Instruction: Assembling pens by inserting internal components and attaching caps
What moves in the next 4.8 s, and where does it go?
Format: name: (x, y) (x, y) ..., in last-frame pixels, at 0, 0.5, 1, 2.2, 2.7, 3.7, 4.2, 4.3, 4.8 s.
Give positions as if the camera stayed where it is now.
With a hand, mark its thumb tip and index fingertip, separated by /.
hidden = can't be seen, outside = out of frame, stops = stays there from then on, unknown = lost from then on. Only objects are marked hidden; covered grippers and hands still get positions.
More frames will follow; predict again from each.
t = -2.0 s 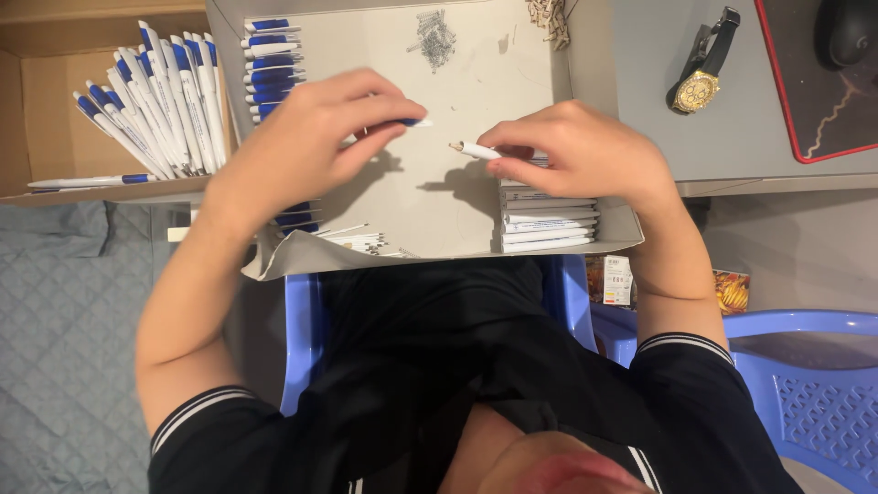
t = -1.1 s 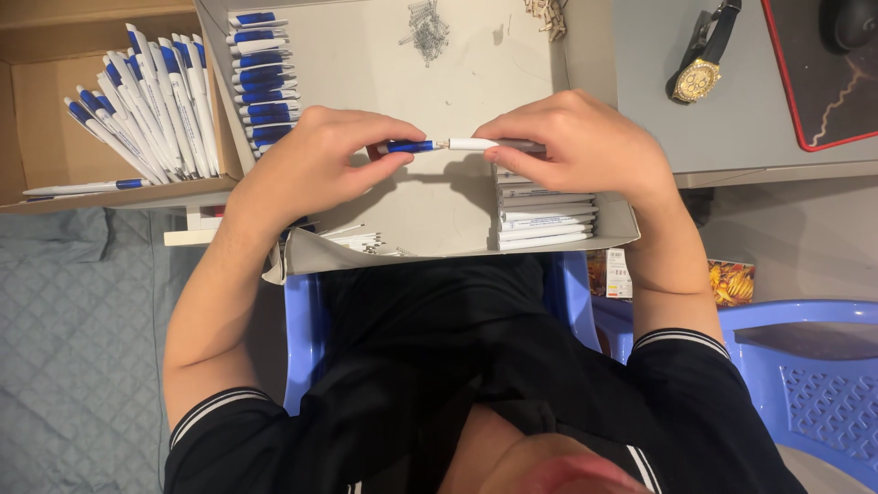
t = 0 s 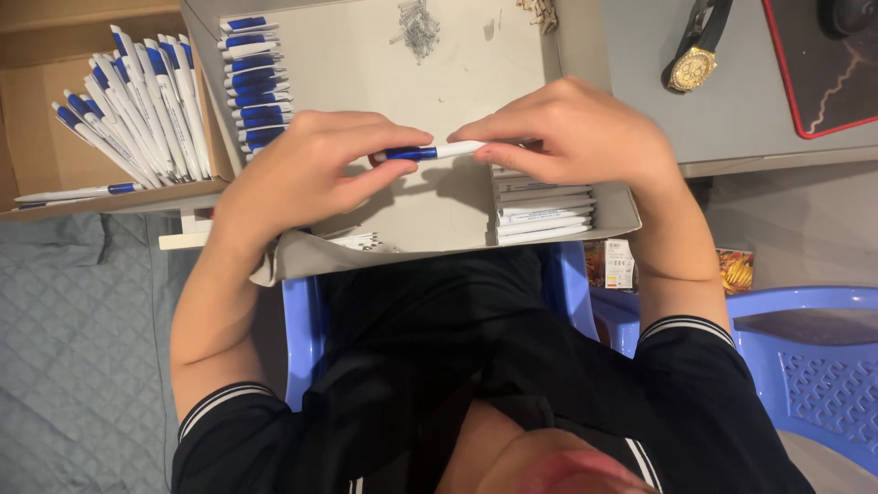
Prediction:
blue and white pen cap: (410, 154) (419, 174) (414, 170) (396, 160) stops
white pen barrel: (480, 147) (494, 158) (491, 158) (479, 145) stops
left hand: (413, 171)/(433, 145) (430, 189)/(448, 161) (433, 180)/(451, 162) (415, 168)/(425, 151) stops
right hand: (480, 154)/(451, 146) (492, 163)/(470, 160) (486, 166)/(465, 155) (505, 147)/(490, 144) (508, 141)/(490, 148) (505, 140)/(511, 164) (508, 145)/(493, 139) (511, 141)/(494, 137) (511, 142)/(497, 149)

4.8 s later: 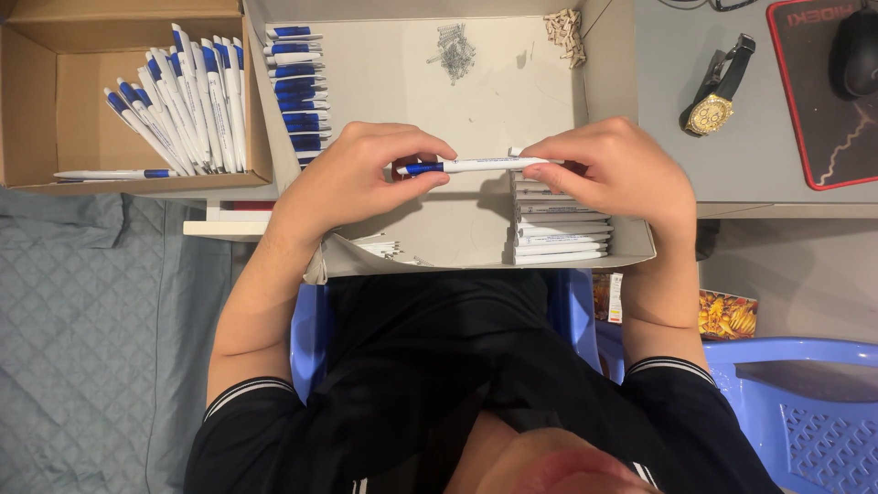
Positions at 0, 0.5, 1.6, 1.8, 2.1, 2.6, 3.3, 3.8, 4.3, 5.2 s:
right hand: (536, 163)/(522, 169) (533, 161)/(539, 185) (539, 159)/(522, 158) (539, 161)/(525, 164) (537, 159)/(525, 168) (535, 158)/(546, 187) (539, 163)/(523, 154) (526, 166)/(532, 180) (533, 164)/(517, 157) (530, 165)/(536, 176)

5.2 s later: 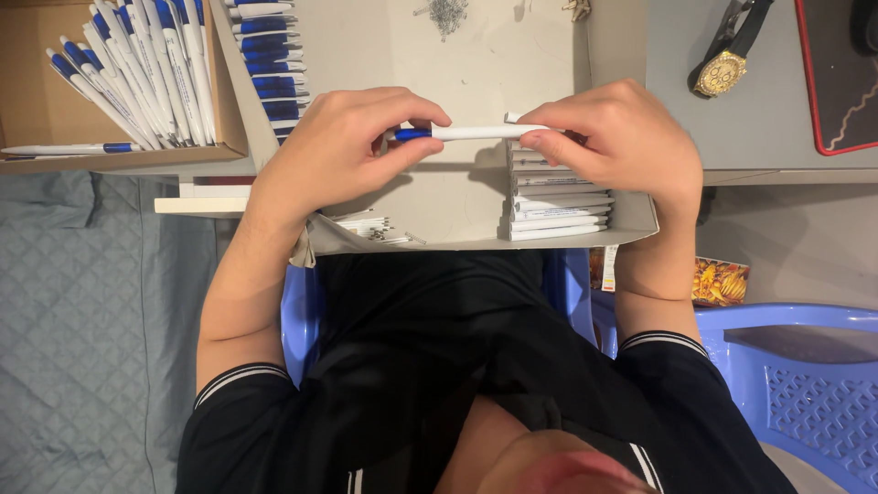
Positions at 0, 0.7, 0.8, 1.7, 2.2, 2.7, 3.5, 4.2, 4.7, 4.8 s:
left hand: (435, 143)/(444, 128) (437, 153)/(443, 130) (437, 154)/(444, 130) (430, 131)/(437, 130) (435, 147)/(434, 129) (433, 138)/(429, 127) (438, 144)/(436, 130) (436, 139)/(427, 126) (437, 146)/(436, 123) (438, 147)/(438, 121)
right hand: (530, 134)/(535, 146) (532, 129)/(573, 156) (533, 129)/(573, 159) (526, 142)/(522, 129) (531, 132)/(528, 141) (536, 129)/(537, 152) (525, 136)/(559, 159) (533, 129)/(557, 159) (525, 136)/(527, 141) (526, 136)/(528, 142)

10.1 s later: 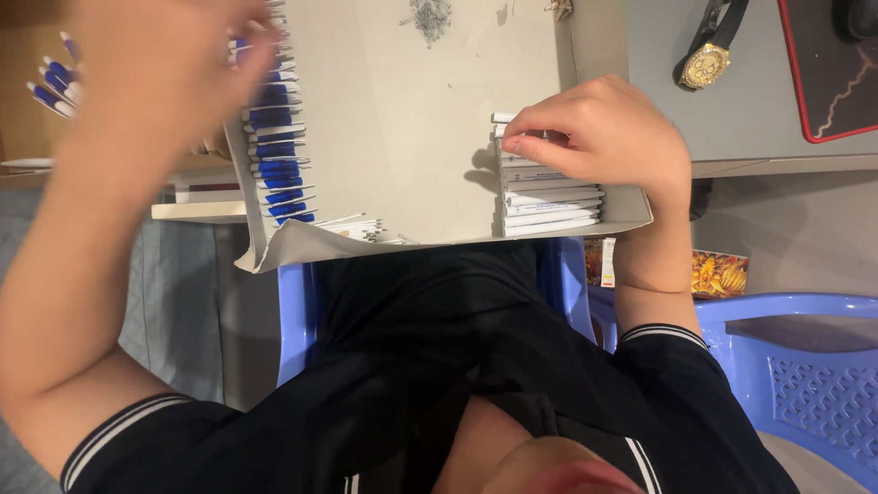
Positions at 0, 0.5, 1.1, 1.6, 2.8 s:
left hand: (288, 64)/(288, 56) (377, 207)/(368, 189) (367, 208)/(363, 213) (364, 207)/(360, 216) (469, 109)/(464, 109)

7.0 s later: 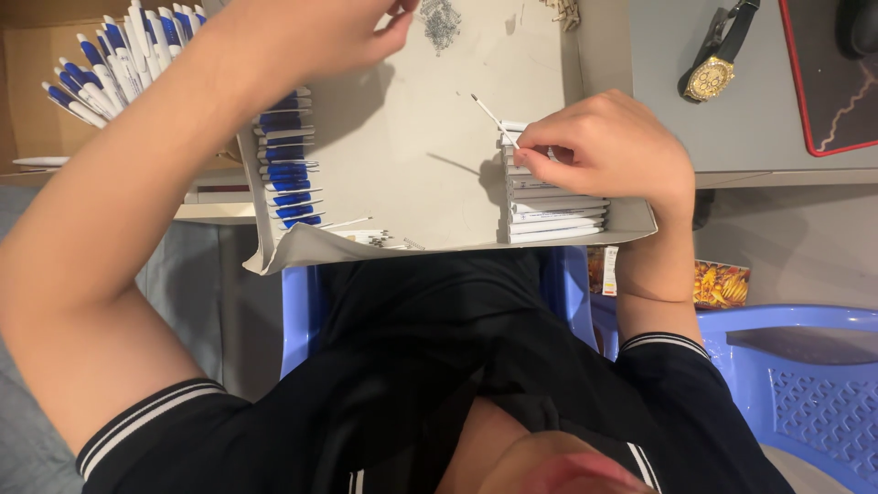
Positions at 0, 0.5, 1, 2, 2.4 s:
small metal spring: hidden (448, 75) (453, 88) (453, 92) (459, 93)

